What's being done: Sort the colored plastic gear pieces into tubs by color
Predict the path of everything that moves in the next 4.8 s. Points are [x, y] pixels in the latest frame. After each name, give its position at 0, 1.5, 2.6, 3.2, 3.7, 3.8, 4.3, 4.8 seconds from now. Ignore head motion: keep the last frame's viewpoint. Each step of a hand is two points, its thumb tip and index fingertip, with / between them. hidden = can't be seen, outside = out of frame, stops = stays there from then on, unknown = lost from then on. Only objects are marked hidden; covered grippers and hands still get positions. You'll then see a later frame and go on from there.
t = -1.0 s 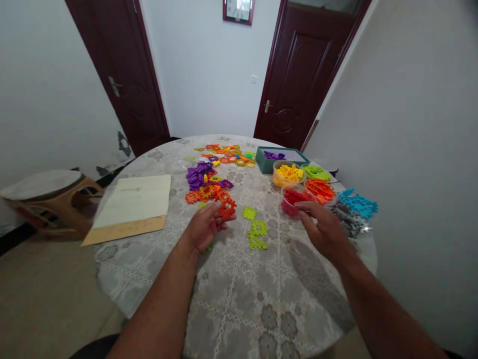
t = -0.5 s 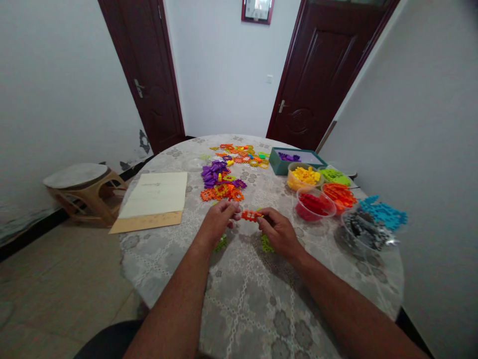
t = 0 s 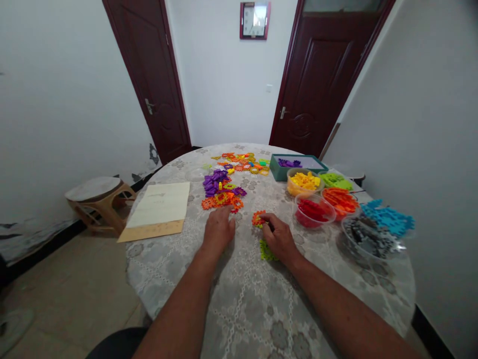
orange gear pieces: [258, 218] [253, 221] [281, 204] [344, 195] hidden hidden hidden hidden
green lattice gear piece: hidden hidden [246, 239] [254, 236] [254, 236] [255, 237] [248, 230] [239, 226]
green perforated gear piece: [267, 252] [267, 252] [267, 252] [267, 252] [267, 252] [267, 252] [267, 252] [272, 241]
left hand: [231, 219]/[234, 208] [250, 232]/[247, 229] [246, 248]/[243, 234] [253, 245]/[252, 231] [252, 245]/[252, 232] [252, 245]/[252, 232] [248, 239]/[250, 223] [236, 234]/[240, 216]
right hand: [264, 225]/[258, 218] [259, 225]/[257, 220] [281, 206]/[282, 202] [352, 197]/[346, 193] [347, 205]/[341, 202] [348, 204]/[342, 200] [286, 251]/[280, 238] [273, 247]/[274, 239]

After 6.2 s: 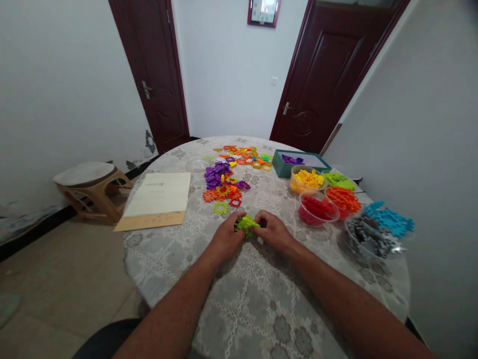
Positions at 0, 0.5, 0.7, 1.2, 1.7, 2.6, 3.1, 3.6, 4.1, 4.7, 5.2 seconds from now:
green perforated gear piece: [249, 223] [245, 221] [245, 220] [231, 218] [229, 215] [246, 227] [247, 223] [253, 215] [256, 213] [337, 164] [337, 177]
green ring gear piece: [221, 207] [221, 207] [221, 207] [221, 207] [221, 207] [221, 207] [222, 208] [247, 214] hidden hidden hidden
left hand: [243, 232]/[249, 215] [245, 228]/[242, 211] [248, 226]/[243, 213] [232, 217]/[226, 206] [230, 222]/[225, 204] [240, 238]/[244, 207] [224, 216]/[222, 211] [250, 211]/[246, 215] [257, 206]/[254, 208] [252, 213]/[251, 214] [252, 213]/[250, 215]
right hand: [252, 229]/[257, 226] [248, 228]/[251, 230] [248, 227]/[248, 228] [265, 220]/[264, 210] [261, 217]/[259, 211] [247, 232]/[245, 227] [251, 226]/[250, 224] [256, 217]/[255, 213] [258, 213]/[253, 209] [338, 165]/[337, 159] [346, 178]/[345, 176]

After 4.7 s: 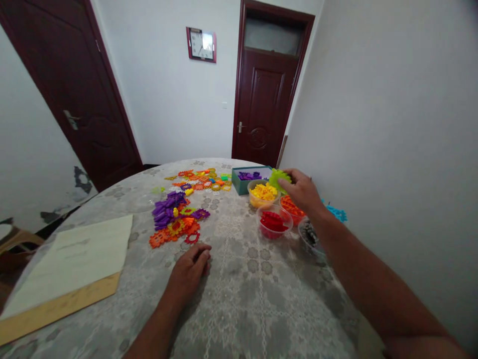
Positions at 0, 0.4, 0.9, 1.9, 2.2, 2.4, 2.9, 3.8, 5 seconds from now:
green perforated gear piece: [279, 179] [288, 186] [285, 187] hidden hidden hidden hidden hidden hidden
pile of mixed plastic pieces: [175, 219] [175, 219] [175, 219] [175, 219] [175, 219] [179, 219] [174, 223] [166, 234] [160, 237]
left hand: [210, 250]/[211, 251] [209, 251]/[211, 252] [211, 251]/[212, 252] [177, 251]/[172, 236] [182, 254]/[181, 238] [182, 256]/[180, 239] [179, 258]/[169, 239] [196, 255]/[177, 238] [202, 258]/[176, 235]
right hand: [279, 182]/[278, 175] [294, 186]/[294, 184] [293, 186]/[293, 184] [192, 201]/[189, 195] [189, 191]/[185, 184] [183, 196]/[181, 192] [178, 206]/[181, 204] [192, 230]/[194, 224] unknown

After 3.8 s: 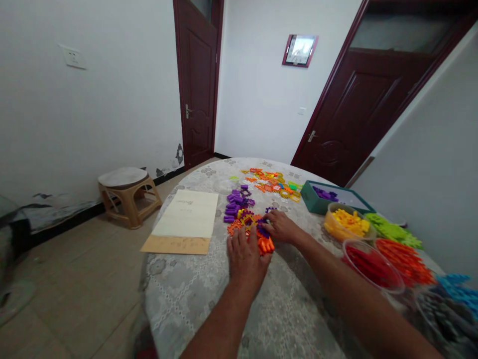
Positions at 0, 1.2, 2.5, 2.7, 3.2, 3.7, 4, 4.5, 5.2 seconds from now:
pile of mixed plastic pieces: [247, 219] [243, 220] [280, 255] [287, 262] [289, 260] [288, 258] [287, 261] [290, 265] [291, 259]
purple tube-shaped pieces: [231, 212] [231, 212] [231, 212] [231, 212] [231, 212] [220, 214] [240, 225] [268, 234] [284, 247]
left hand: [267, 252]/[254, 228] [272, 258]/[256, 225] [286, 272]/[268, 244] [287, 276]/[272, 245] [286, 271]/[266, 235] [279, 266]/[273, 234] [288, 272]/[270, 235] [281, 264]/[271, 242] [285, 264]/[280, 246]

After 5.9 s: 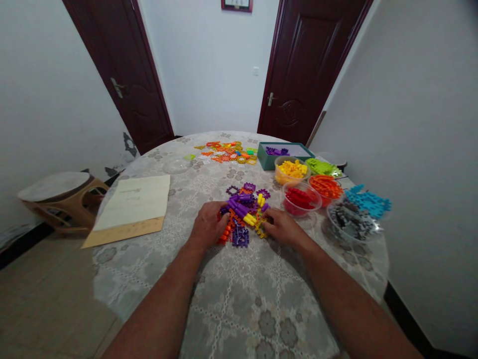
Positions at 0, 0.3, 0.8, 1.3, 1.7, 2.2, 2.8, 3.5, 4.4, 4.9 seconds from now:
pile of mixed plastic pieces: [242, 213] [242, 213] [242, 213] [242, 213] [242, 213] [239, 216] [244, 214] [243, 209] [236, 222] [236, 222]
yellow gear piece: [261, 225] [260, 222] [272, 199] [284, 184] [290, 161] hidden hidden hidden hidden hidden
bunch of purple plastic pieces: hidden hidden hidden hidden hidden [234, 204] [243, 202] [245, 202] [238, 204] [240, 210]
left hand: [227, 214]/[229, 205] [227, 213]/[229, 206] [224, 210]/[225, 204] [219, 209]/[220, 202] [216, 208]/[217, 202] [222, 213]/[224, 206] [236, 229]/[238, 215] [242, 226]/[246, 222] [226, 204]/[227, 205] [239, 219]/[236, 215]
right hand: [266, 223]/[264, 224] [261, 221]/[261, 220] [271, 203]/[270, 201] [282, 188]/[284, 190] [294, 160]/[294, 155] [241, 220]/[236, 206] [259, 200]/[256, 196] [259, 201]/[256, 193] [245, 209]/[246, 200] [243, 205]/[236, 204]

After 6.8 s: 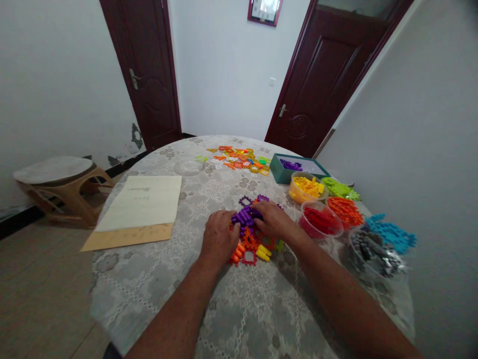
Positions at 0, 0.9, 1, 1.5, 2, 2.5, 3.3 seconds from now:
bunch of purple plastic pieces: [250, 215] [252, 219] [251, 219] [254, 210] [265, 218] [266, 232] [269, 229]
left hand: [236, 223]/[237, 214] [240, 230]/[241, 216] [239, 229]/[239, 217] [236, 220]/[234, 205] [238, 234]/[248, 220] [241, 231]/[244, 224] [258, 238]/[264, 230]
right hand: [256, 221]/[249, 209] [250, 211]/[250, 204] [248, 214]/[247, 207] [254, 204]/[251, 198] [258, 219]/[258, 209] [259, 239]/[259, 224] [273, 221]/[267, 221]

